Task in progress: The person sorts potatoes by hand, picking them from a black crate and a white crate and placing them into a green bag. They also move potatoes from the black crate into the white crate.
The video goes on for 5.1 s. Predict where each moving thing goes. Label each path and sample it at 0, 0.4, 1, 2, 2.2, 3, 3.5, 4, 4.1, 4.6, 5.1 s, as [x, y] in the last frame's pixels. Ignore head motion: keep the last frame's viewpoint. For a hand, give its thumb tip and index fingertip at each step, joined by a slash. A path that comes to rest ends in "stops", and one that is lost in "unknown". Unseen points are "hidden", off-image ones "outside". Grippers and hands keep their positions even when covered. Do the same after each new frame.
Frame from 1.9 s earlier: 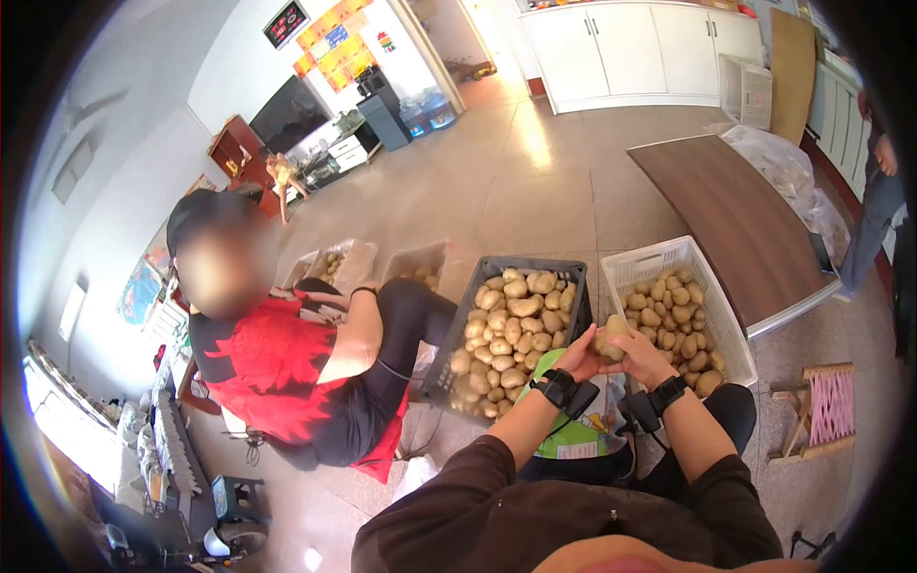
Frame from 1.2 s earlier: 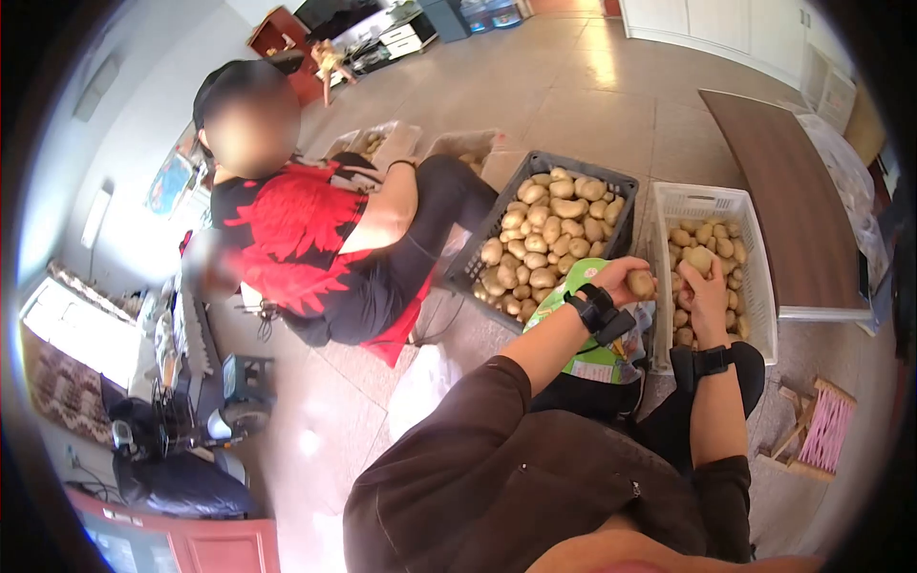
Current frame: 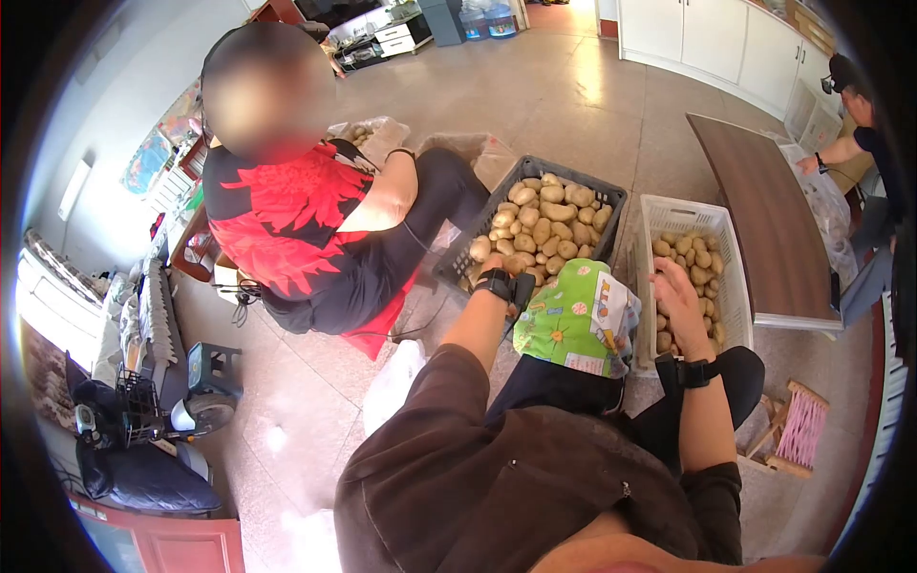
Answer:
left hand: [503, 247]/[509, 257] [518, 265]/[512, 256] [540, 316]/[534, 313] [589, 201]/[592, 197] [670, 200]/[671, 198] [674, 219]/[674, 223] [678, 215]/[676, 218] [673, 220]/[673, 225] [675, 222]/[675, 229] [700, 323]/[705, 317] [652, 285]/[653, 290]
right hand: [659, 282]/[657, 262] [655, 291]/[659, 275] [628, 313]/[633, 305] [648, 336]/[647, 328] [668, 313]/[668, 305] [688, 294]/[696, 291] [696, 311]/[700, 300] [718, 276]/[724, 278] [731, 269]/[724, 282] [698, 320]/[671, 331] [697, 316]/[671, 323]

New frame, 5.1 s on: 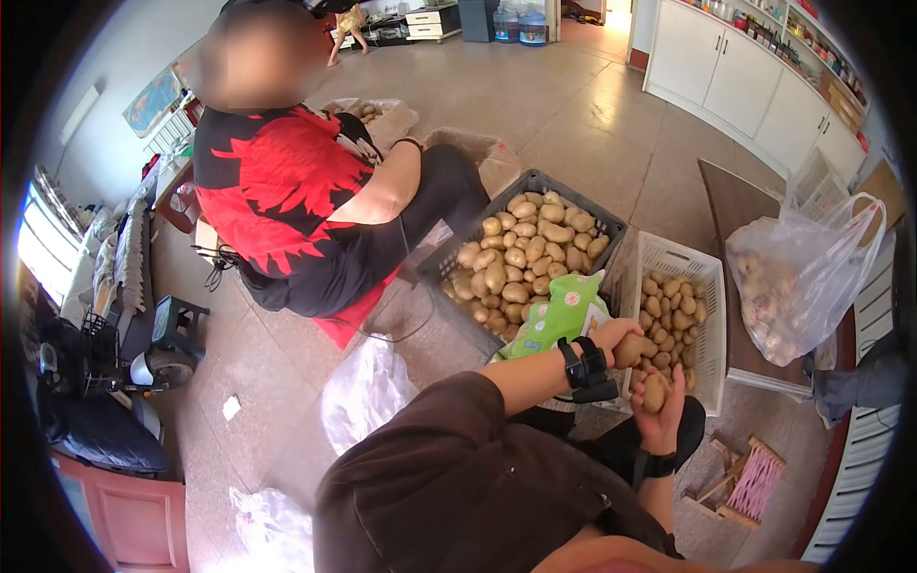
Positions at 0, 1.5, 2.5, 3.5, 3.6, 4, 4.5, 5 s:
large brown potato: [632, 350] [504, 285] hidden hidden hidden hidden hidden hidden
left hand: [641, 327]/[640, 333] [501, 263]/[506, 266] [621, 222]/[632, 235] [657, 253]/[660, 261] [655, 251]/[656, 257] [657, 248]/[657, 254] [656, 253]/[657, 261] [667, 259]/[674, 270]
right hand: [680, 366]/[653, 369] [635, 378]/[637, 373] [628, 379]/[627, 376] [678, 370]/[679, 369] [676, 378]/[680, 380] [674, 374]/[683, 377] [687, 367]/[681, 381] [688, 378]/[683, 388]

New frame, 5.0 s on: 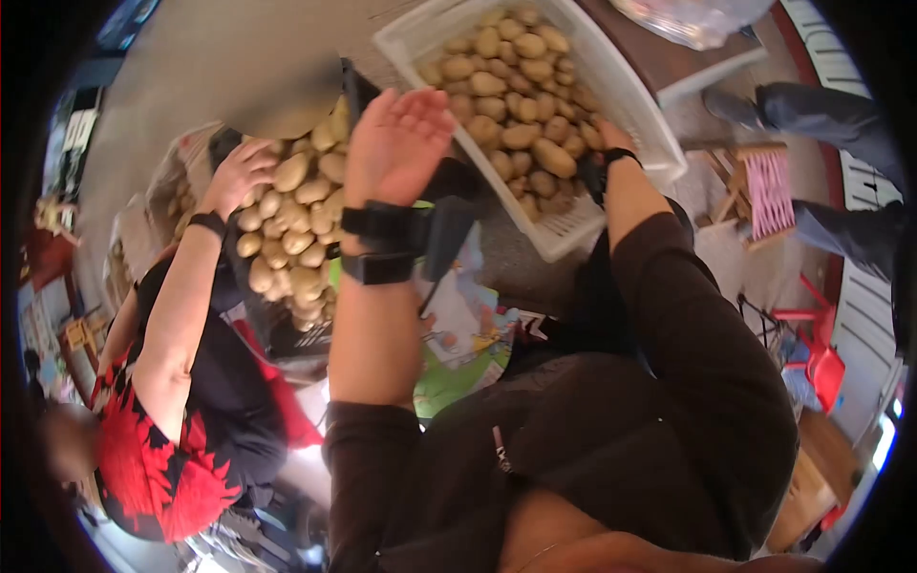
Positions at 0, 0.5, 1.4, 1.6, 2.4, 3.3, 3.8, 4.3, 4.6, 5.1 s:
long curved potato: [555, 158] [555, 158] [457, 117] [392, 114] [278, 191] [285, 175] stops
left hand: [391, 91]/[420, 95] [374, 97]/[402, 97] [413, 119]/[428, 127] [345, 130]/[377, 132] [256, 249]/[263, 240] [487, 223]/[489, 220] [492, 217]/[492, 215] [496, 219]/[501, 221] [495, 218]/[501, 223] [549, 252]/[556, 260]
right hand: [598, 120]/[602, 130] [545, 127]/[554, 129] [491, 245]/[491, 204] [500, 255]/[504, 207] [502, 256]/[506, 202] [503, 250]/[507, 199] [506, 241]/[505, 195] [505, 246]/[498, 208] [505, 242]/[494, 205] [499, 244]/[495, 213]

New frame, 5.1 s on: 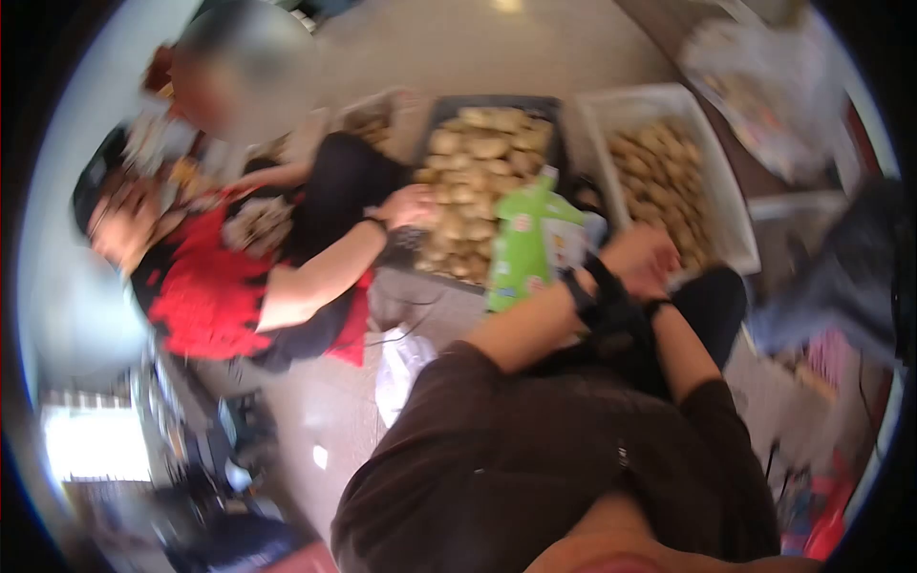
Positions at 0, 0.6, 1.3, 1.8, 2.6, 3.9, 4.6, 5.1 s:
left hand: [666, 244]/[667, 255] [606, 145]/[609, 148] [626, 138]/[630, 142] [628, 134]/[636, 137] [624, 131]/[631, 135] [625, 128]/[647, 143] [507, 129]/[517, 133] [524, 129]/[528, 125]
right hand: [615, 271]/[621, 249] [628, 243]/[643, 231] [665, 144]/[683, 123] [666, 135]/[674, 121] [656, 150]/[669, 145] [672, 185]/[675, 157] [701, 252]/[707, 253] [700, 252]/[707, 254]

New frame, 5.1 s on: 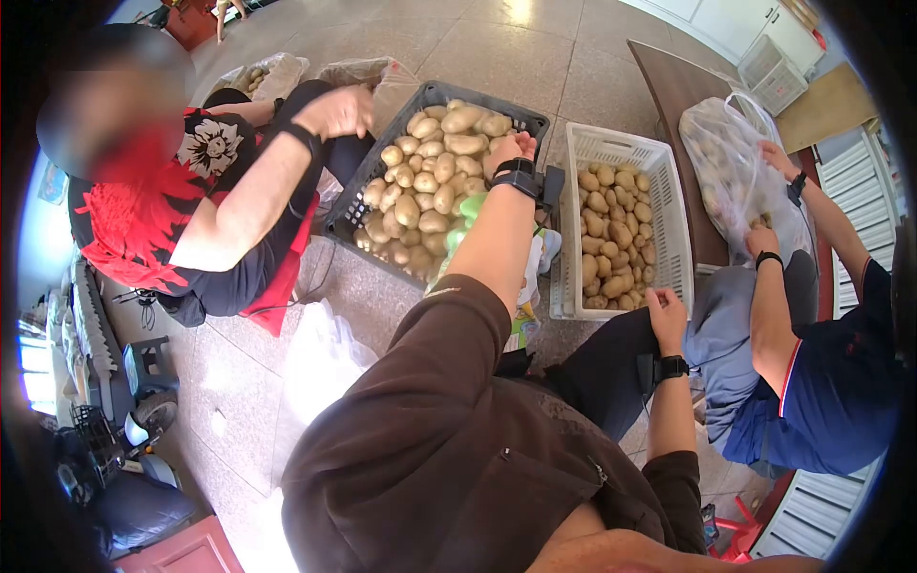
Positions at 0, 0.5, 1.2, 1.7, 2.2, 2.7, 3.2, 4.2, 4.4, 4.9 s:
tan oval potato: hidden hidden hidden hidden hidden [622, 235] [653, 260] [441, 191] [415, 214] hidden
small brown potato: hidden hidden hidden hidden hidden [614, 213] [624, 228] [439, 222] [414, 239] hidden
left hand: [510, 134]/[516, 132] [555, 152]/[556, 150] [584, 155]/[584, 157] [602, 150]/[604, 154] [605, 145]/[604, 147] [611, 157]/[610, 161] [638, 202]/[636, 216] [427, 179]/[451, 186] [400, 206]/[421, 212] [394, 212]/[399, 208]
right hand: [650, 292]/[656, 296] [650, 291]/[655, 294] [656, 277]/[655, 285] [618, 230]/[620, 230] [592, 251]/[609, 239] [627, 216]/[612, 211] [673, 232]/[647, 221] [638, 304]/[636, 295] [639, 330]/[634, 327] [637, 331]/[632, 328]

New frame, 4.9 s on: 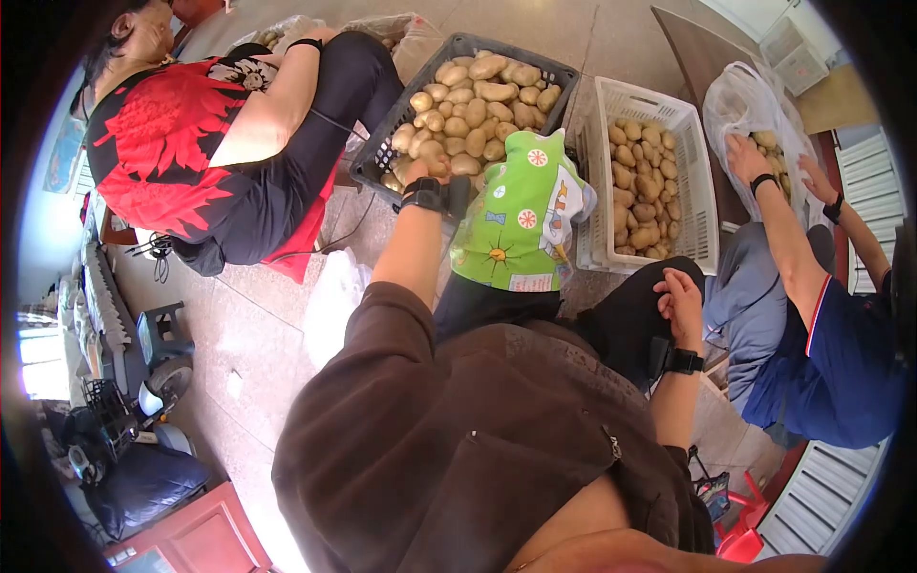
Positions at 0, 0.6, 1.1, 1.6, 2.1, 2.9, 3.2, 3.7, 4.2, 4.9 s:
long brown potato: hidden hidden hidden hidden hidden [657, 150] [651, 145] [610, 117] hidden hidden
round tan potato: hidden hidden hidden hidden hidden [650, 180] [656, 184] [686, 241] [704, 253] [624, 188]
left hand: [426, 151]/[431, 149] [435, 63]/[460, 59] [592, 104]/[603, 117] [601, 94]/[614, 105] [617, 92]/[631, 105] [619, 97]/[625, 109] [662, 120]/[661, 138] [602, 90]/[600, 97] [550, 84]/[558, 94] [535, 69]/[541, 75]
right hand: [670, 274]/[665, 271] [670, 276]/[663, 274] [675, 261]/[670, 260] [660, 211]/[660, 219] [648, 202]/[650, 210] [656, 157]/[644, 161] [667, 151]/[640, 158] [697, 226]/[682, 223] [717, 236]/[700, 227] [614, 189]/[632, 181]

